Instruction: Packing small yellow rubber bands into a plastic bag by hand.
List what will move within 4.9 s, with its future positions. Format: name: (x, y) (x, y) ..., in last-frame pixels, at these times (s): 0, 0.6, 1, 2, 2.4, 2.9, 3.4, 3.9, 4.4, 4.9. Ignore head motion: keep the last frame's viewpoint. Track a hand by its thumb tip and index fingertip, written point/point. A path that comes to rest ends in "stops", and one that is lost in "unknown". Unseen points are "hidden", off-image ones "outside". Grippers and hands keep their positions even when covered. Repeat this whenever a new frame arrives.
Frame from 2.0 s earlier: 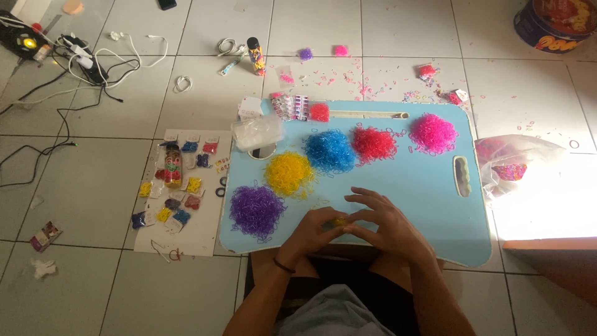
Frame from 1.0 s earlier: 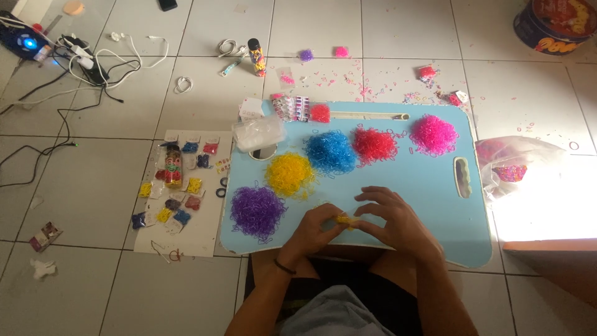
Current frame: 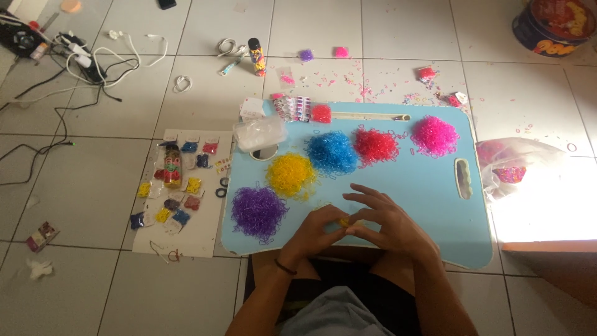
small clear plastic bag of yellow rubber bands: (344, 221) (346, 216) (343, 213) (346, 212) (349, 213) (349, 213) (347, 209) (346, 208) (346, 209) (347, 216)
left hand: (349, 230)/(349, 220) (346, 224)/(344, 215) (341, 219)/(340, 212) (344, 218)/(340, 214) (346, 220)/(342, 215) (347, 223)/(344, 214) (346, 220)/(340, 214) (343, 217)/(338, 211) (342, 217)/(336, 209) (341, 222)/(335, 216)
right hand: (347, 230)/(347, 226) (345, 229)/(352, 213) (346, 227)/(356, 216) (349, 224)/(353, 213) (354, 220)/(356, 216) (356, 220)/(358, 216) (355, 220)/(356, 214) (354, 219)/(355, 213) (351, 219)/(350, 204) (310, 193)/(316, 181)

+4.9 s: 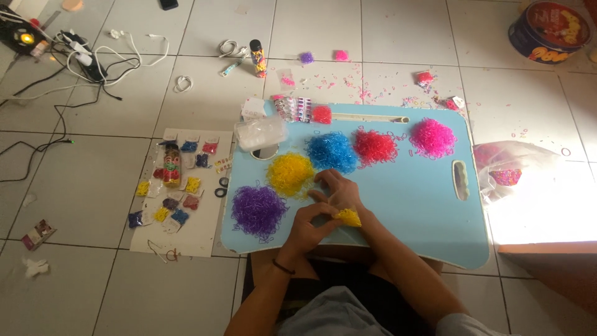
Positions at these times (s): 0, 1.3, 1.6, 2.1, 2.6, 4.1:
right hand: (311, 193)/(317, 181) (319, 184)/(316, 181) stops

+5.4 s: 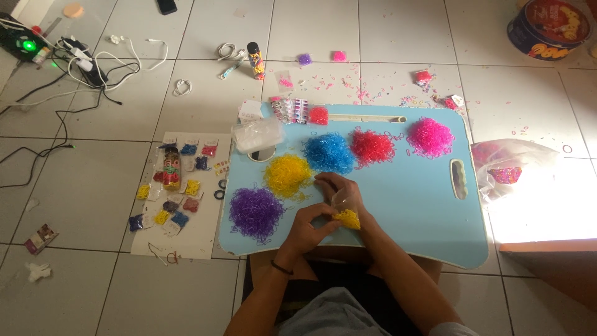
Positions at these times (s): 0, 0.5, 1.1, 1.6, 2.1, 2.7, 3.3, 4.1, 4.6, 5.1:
left hand: (339, 222)/(336, 218) (340, 223)/(336, 218) (342, 225)/(339, 217) (347, 228)/(345, 219) stops
right hand: (322, 183)/(316, 178) (322, 183)/(320, 177) (361, 193)/(353, 190) (360, 206)/(351, 201) (329, 190)/(330, 178) (311, 182)/(314, 182) (315, 181)/(317, 181) (319, 185)/(318, 181) stops

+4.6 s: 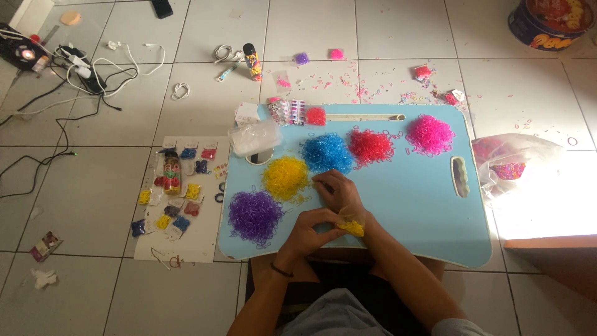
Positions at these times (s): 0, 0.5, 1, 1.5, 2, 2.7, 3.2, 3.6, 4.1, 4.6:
right hand: (317, 183)/(313, 179) (317, 183)/(315, 180) (318, 183)/(316, 179) (318, 182)/(316, 179) (318, 183)/(316, 179) (318, 183)/(316, 180) (319, 183)/(316, 179) (346, 172)/(345, 167) (365, 206)/(356, 202) (365, 212)/(358, 209)

